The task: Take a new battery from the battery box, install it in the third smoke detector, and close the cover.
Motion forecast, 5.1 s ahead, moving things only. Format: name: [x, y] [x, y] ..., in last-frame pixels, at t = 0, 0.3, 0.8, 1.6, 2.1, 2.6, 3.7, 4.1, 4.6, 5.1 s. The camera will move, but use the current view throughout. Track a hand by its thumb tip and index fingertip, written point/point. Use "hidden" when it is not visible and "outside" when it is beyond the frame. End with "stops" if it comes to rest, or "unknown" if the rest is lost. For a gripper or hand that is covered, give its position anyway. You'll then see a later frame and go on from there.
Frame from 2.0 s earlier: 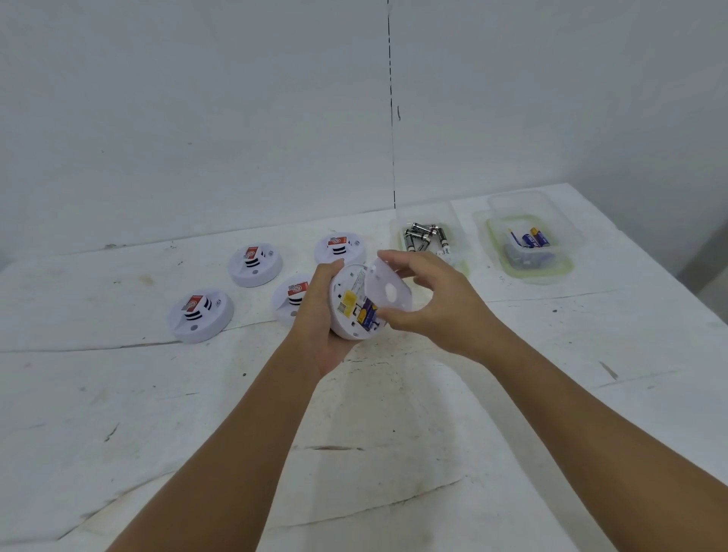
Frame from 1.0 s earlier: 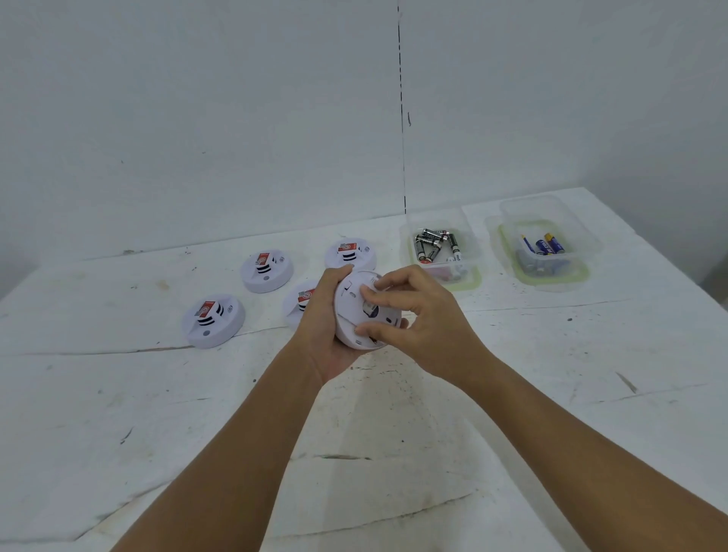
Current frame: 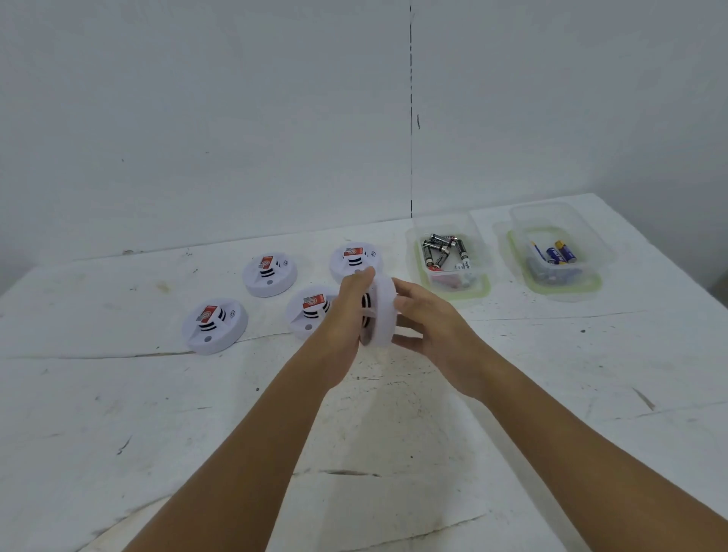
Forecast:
white round smoke detector: [379, 311] [396, 314] [400, 317] stops
left hand: [372, 267]/[389, 278] [375, 284]/[374, 276] [380, 311]/[379, 292] [375, 320]/[384, 298] stops
right hand: [389, 300]/[375, 284] [407, 301]/[403, 282] [418, 306]/[412, 279] [400, 350]/[422, 274] [401, 350]/[420, 274] [399, 349]/[420, 273] [409, 348]/[420, 277] stops

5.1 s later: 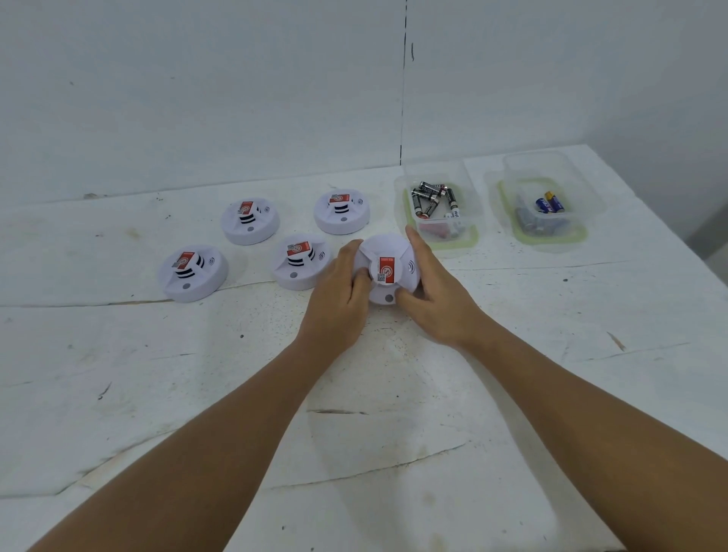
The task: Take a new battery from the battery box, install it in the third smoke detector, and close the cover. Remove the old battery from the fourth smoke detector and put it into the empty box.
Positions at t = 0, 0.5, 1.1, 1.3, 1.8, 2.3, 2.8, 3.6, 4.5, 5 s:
white round smoke detector: [386, 269] [386, 269] [386, 269] [386, 268] [386, 269] [385, 261] [209, 204] [149, 224] hidden hidden
white round smoke detector: [250, 220] [250, 220] [250, 220] [250, 220] [250, 220] [250, 220] [250, 220] [250, 220] [244, 220] [232, 191]
left hand: [363, 267]/[369, 243] [362, 266]/[370, 243] [363, 266]/[366, 243] [364, 266]/[368, 242] [365, 267]/[368, 241] [358, 260]/[356, 237] [169, 201]/[180, 196] [131, 222]/[138, 217] [150, 196]/[147, 205] [157, 195]/[170, 182]
right hand: [396, 294]/[409, 226] [394, 293]/[410, 227] [395, 294]/[410, 227] [395, 294]/[409, 227] [394, 291]/[409, 227] [389, 282]/[408, 224] [217, 211]/[238, 174] [162, 227]/[187, 226] [223, 219]/[248, 195] [215, 207]/[241, 184]

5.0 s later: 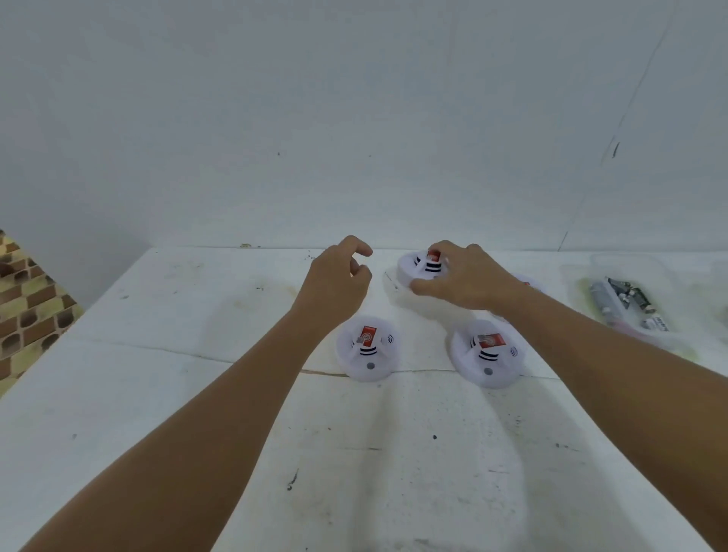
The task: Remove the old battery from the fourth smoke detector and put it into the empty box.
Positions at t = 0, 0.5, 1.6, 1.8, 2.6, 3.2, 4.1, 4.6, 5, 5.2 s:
white round smoke detector: [424, 270] [572, 317] [640, 399] [634, 393] [625, 406] [613, 375] [636, 411] [635, 404] [643, 409] [630, 403]
white plastic detector cover plate: hidden [614, 329] [698, 413] [700, 411] [700, 429] [687, 419] hidden hidden outside outside
blue and yellow battery: hidden hidden hidden hidden hidden [608, 362] [632, 403] [635, 394] [619, 392] [618, 390]
blue and yellow battery: hidden hidden hidden hidden hidden [598, 353] [623, 394] [621, 385] [630, 391] [617, 386]
left hand: [357, 268]/[369, 256] [551, 310]/[534, 287] [633, 353]/[641, 364] [619, 350]/[643, 365] [614, 346]/[641, 370] [600, 334]/[620, 334] [643, 367]/[658, 376] [635, 346]/[661, 366] [651, 360]/[673, 373] [642, 358]/[653, 364]
right hand: [410, 286]/[426, 261] [591, 274]/[553, 315] [681, 383]/[662, 354] [644, 417]/[651, 364] [636, 436]/[657, 381] [640, 430]/[663, 385] [647, 401]/[651, 386] [641, 391]/[646, 380] [621, 389]/[631, 379] [619, 387]/[631, 374]

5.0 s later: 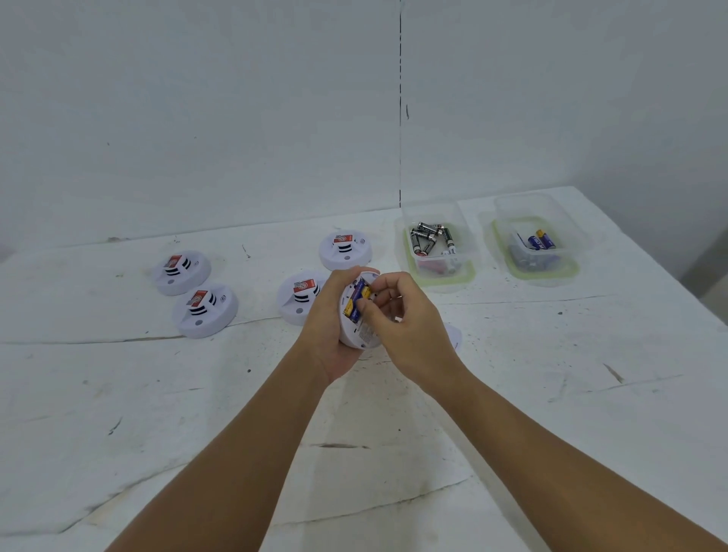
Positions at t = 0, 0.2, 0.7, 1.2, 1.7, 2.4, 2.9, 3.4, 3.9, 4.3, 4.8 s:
white round smoke detector: [361, 310] [359, 308] [362, 305] [358, 301] [358, 304] [354, 313] [360, 305] [398, 264] [452, 242] stops
blue and yellow battery: [361, 303] [360, 301] [367, 295] [390, 296] [387, 301] [383, 305] [392, 294] [479, 251] [563, 199] [537, 213] [547, 238]
blue and yellow battery: [354, 298] [352, 297] [356, 294] [353, 289] [350, 292] [347, 300] [357, 287] [427, 240] [527, 209] [524, 245] hidden
left hand: [366, 272]/[385, 279] [364, 271]/[382, 276] [366, 269]/[387, 273] [362, 262]/[380, 273] [355, 263]/[376, 276] [352, 273]/[370, 283] [360, 260]/[379, 272] [391, 225]/[414, 241] [445, 203]/[465, 221] [452, 201]/[466, 216] [446, 199]/[465, 214]
right hand: [361, 300]/[370, 291] [360, 299]/[369, 288] [363, 293]/[378, 280] [380, 297]/[368, 289] [351, 302]/[353, 278] [348, 312]/[346, 294] [356, 292]/[353, 275] [439, 252]/[439, 244] [541, 212]/[536, 209] [521, 233]/[525, 233] [537, 217]/[532, 227]

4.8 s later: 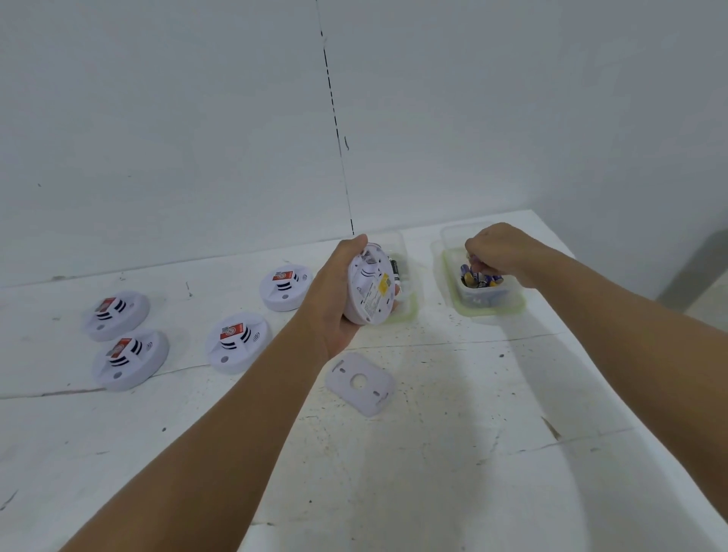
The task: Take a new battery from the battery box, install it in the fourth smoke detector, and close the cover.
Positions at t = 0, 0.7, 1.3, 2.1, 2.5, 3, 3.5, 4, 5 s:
white round smoke detector: [371, 283] [329, 288] [308, 293] [300, 303] [303, 335] [278, 360] stops
black and silver battery: hidden hidden [371, 279] [356, 240] [311, 298] [277, 351] stops
left hand: [365, 242]/[385, 257] [318, 243]/[337, 254] [303, 252]/[317, 267] [290, 264]/[309, 277] [287, 295]/[319, 299] [262, 319]/[290, 325] [266, 322]/[292, 330] [268, 319]/[296, 325] [269, 317]/[297, 322]
right hand: [478, 251]/[473, 261] [412, 226]/[402, 227] [384, 273]/[367, 279] [356, 243]/[360, 242] [311, 298]/[306, 283] [278, 346]/[285, 345] [266, 352]/[292, 331] [277, 361]/[282, 331] [267, 356]/[281, 339]

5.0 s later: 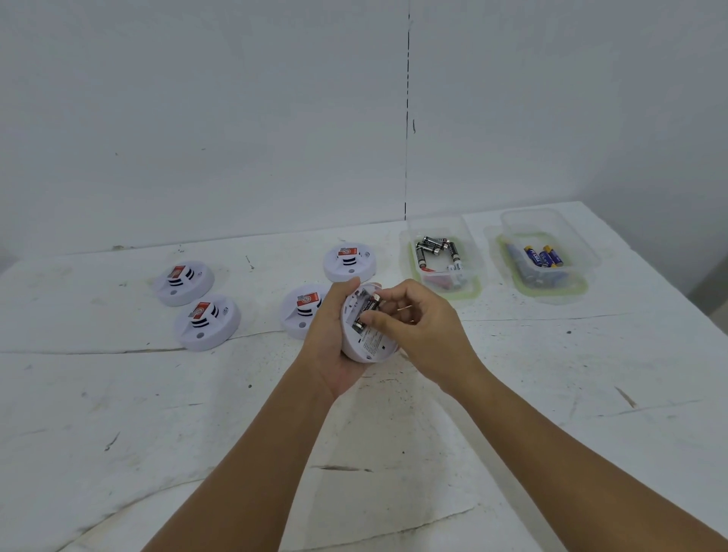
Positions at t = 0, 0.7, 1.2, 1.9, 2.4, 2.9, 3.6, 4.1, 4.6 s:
white round smoke detector: [369, 323] [376, 319] [384, 304] [383, 276] [381, 278] [376, 281] [365, 316] [358, 326] [354, 324]
black and silver battery: [367, 313] [371, 310] [378, 293] [379, 264] [377, 269] [371, 271] [363, 290] [356, 305] [345, 316]
black and silver battery: hidden hidden hidden hidden [423, 247] [428, 219] [366, 307] [349, 324] [349, 315]
left hand: [359, 283]/[387, 288] [375, 279]/[387, 292] [382, 264]/[398, 279] [383, 238]/[391, 254] [380, 240]/[388, 253] [373, 240]/[382, 254] [364, 279]/[381, 292] [356, 287]/[374, 299] [353, 285]/[367, 292]
right hand: [364, 316]/[374, 302] [389, 306]/[379, 299] [399, 289]/[387, 293] [426, 254]/[431, 265] [434, 252]/[433, 247] [428, 222]/[430, 213] [364, 317]/[365, 301] [348, 342]/[352, 310] [349, 333]/[352, 300]

